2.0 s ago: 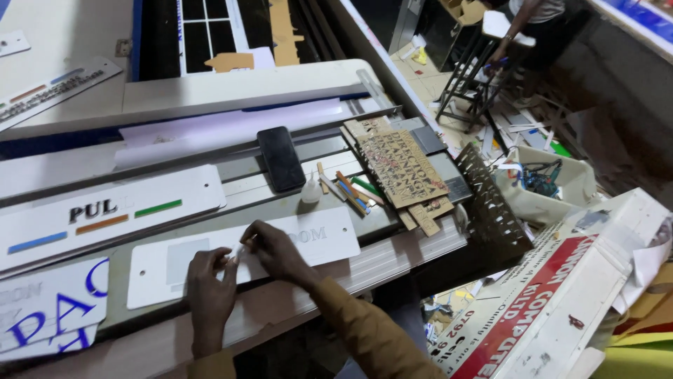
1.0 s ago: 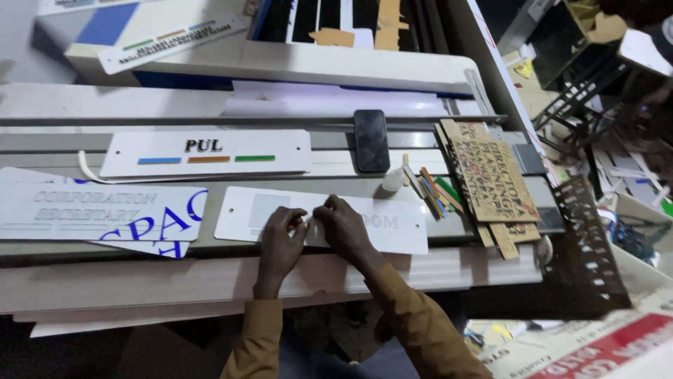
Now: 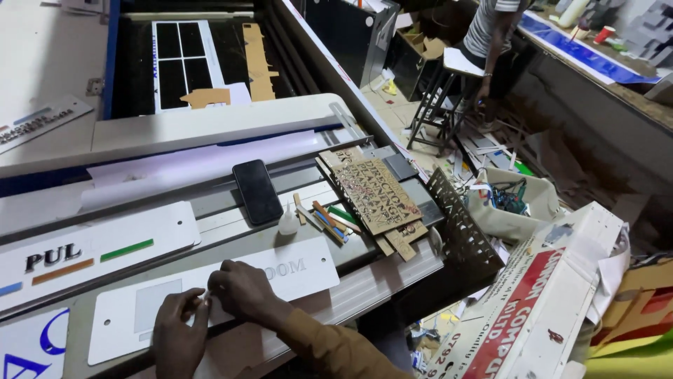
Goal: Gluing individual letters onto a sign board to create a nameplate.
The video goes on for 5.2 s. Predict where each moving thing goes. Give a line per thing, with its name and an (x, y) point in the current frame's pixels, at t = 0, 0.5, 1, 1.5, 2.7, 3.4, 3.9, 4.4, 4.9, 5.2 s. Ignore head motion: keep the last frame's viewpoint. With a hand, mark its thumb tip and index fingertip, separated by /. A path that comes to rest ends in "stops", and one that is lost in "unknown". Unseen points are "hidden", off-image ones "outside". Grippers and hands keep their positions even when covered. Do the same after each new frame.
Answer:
left hand: (205, 301)/(204, 291) (206, 300)/(205, 291) (207, 300)/(205, 292) (209, 302)/(208, 291) (242, 319)/(229, 304) stops
right hand: (212, 290)/(213, 288) (215, 286)/(217, 284) (217, 288)/(217, 281) (230, 286)/(228, 286) (234, 286)/(228, 286) (245, 279)/(238, 282) (241, 287)/(237, 289) stops

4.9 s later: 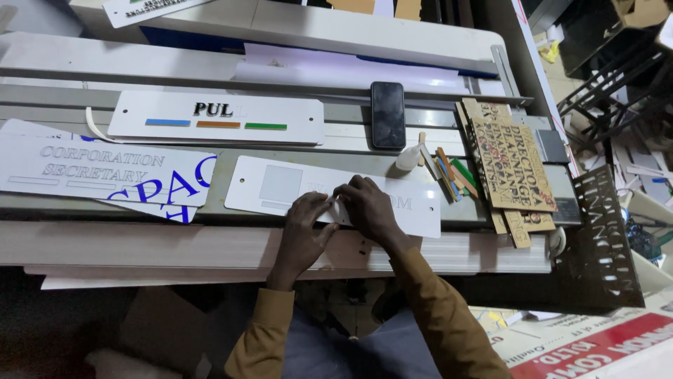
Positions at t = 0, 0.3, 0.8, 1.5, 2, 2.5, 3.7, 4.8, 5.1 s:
left hand: (340, 226)/(333, 208) (339, 225)/(332, 208) (336, 211)/(334, 203) (331, 206)/(332, 198) (329, 207)/(330, 196) (335, 204)/(333, 197) (341, 225)/(343, 223) (348, 231)/(351, 227) (340, 223)/(351, 219)
right hand: (345, 199)/(340, 197) (345, 199)/(340, 200) (341, 200)/(336, 196) (342, 199)/(338, 193) (340, 200)/(341, 192) (352, 195)/(350, 190) (362, 220)/(366, 212) (354, 233)/(354, 222) (366, 223)/(362, 214)

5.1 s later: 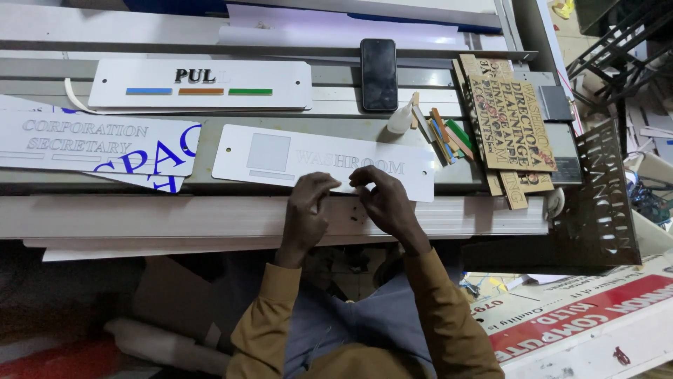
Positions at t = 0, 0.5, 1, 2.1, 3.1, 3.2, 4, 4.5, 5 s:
left hand: (329, 190)/(341, 185) (324, 166)/(328, 157) (325, 165)/(328, 156) (335, 166)/(335, 161) (341, 162)/(347, 160) (342, 159)/(347, 163) (348, 202)/(351, 198) (352, 199)/(346, 185) (354, 201)/(346, 187)
right hand: (357, 189)/(352, 180) (342, 154)/(338, 155) (344, 159)/(340, 155) (353, 152)/(350, 150) (354, 148)/(352, 146) (359, 146)/(355, 144) (362, 196)/(357, 191) (355, 161)/(351, 162) (360, 166)/(352, 161)

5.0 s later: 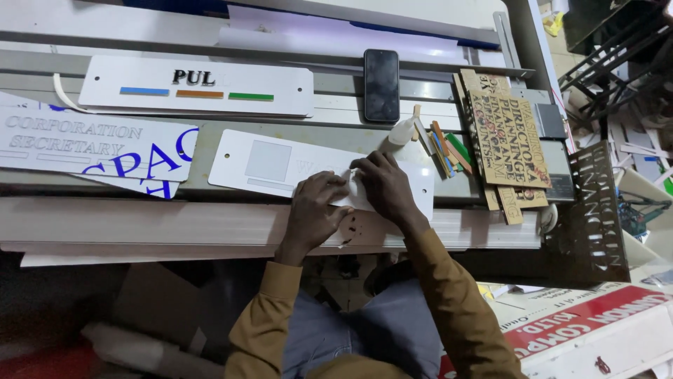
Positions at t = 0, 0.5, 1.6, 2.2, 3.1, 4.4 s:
right hand: (361, 175)/(353, 169) (360, 177)/(354, 171) (368, 196)/(359, 192) (358, 165)/(351, 162) (359, 165)/(353, 162) (377, 178)/(371, 173)

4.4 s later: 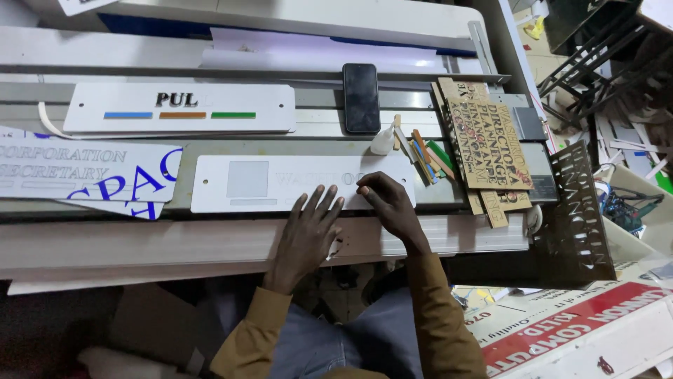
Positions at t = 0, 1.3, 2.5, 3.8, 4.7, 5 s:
left hand: (343, 228)/(344, 199) (349, 208)/(339, 185) stops
right hand: (361, 188)/(356, 183) (352, 177)/(349, 176) (355, 179)/(350, 174) (377, 208)/(369, 202) (368, 173)/(363, 169) (368, 176)/(363, 175)

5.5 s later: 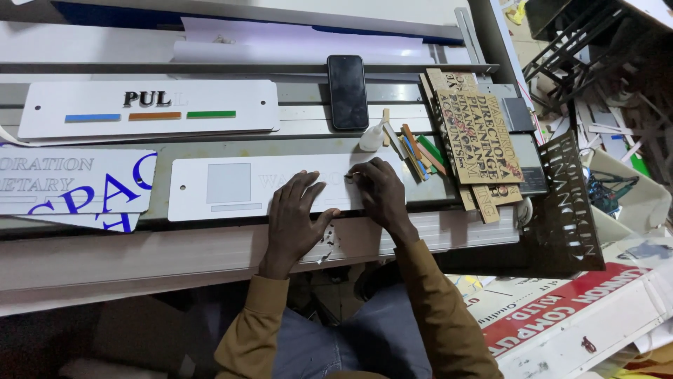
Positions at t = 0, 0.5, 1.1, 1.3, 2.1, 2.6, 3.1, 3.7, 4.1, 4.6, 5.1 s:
left hand: (341, 211)/(324, 186) (340, 212)/(325, 187) (339, 214)/(323, 189) (341, 213)/(323, 187) (367, 206)/(354, 179) (367, 204)/(355, 180) (368, 205)/(355, 180) (368, 205)/(353, 180) (367, 205)/(354, 180) (367, 205)/(353, 179) (336, 207)/(321, 176)
right hand: (356, 178)/(351, 174) (351, 184)/(349, 177) (382, 184)/(370, 192) (373, 198)/(377, 204) (370, 176)/(362, 173) (370, 178)/(366, 177) (374, 179)/(369, 180) (375, 190)/(370, 171) (383, 168)/(380, 169) (383, 212)/(385, 205) (371, 196)/(367, 176)

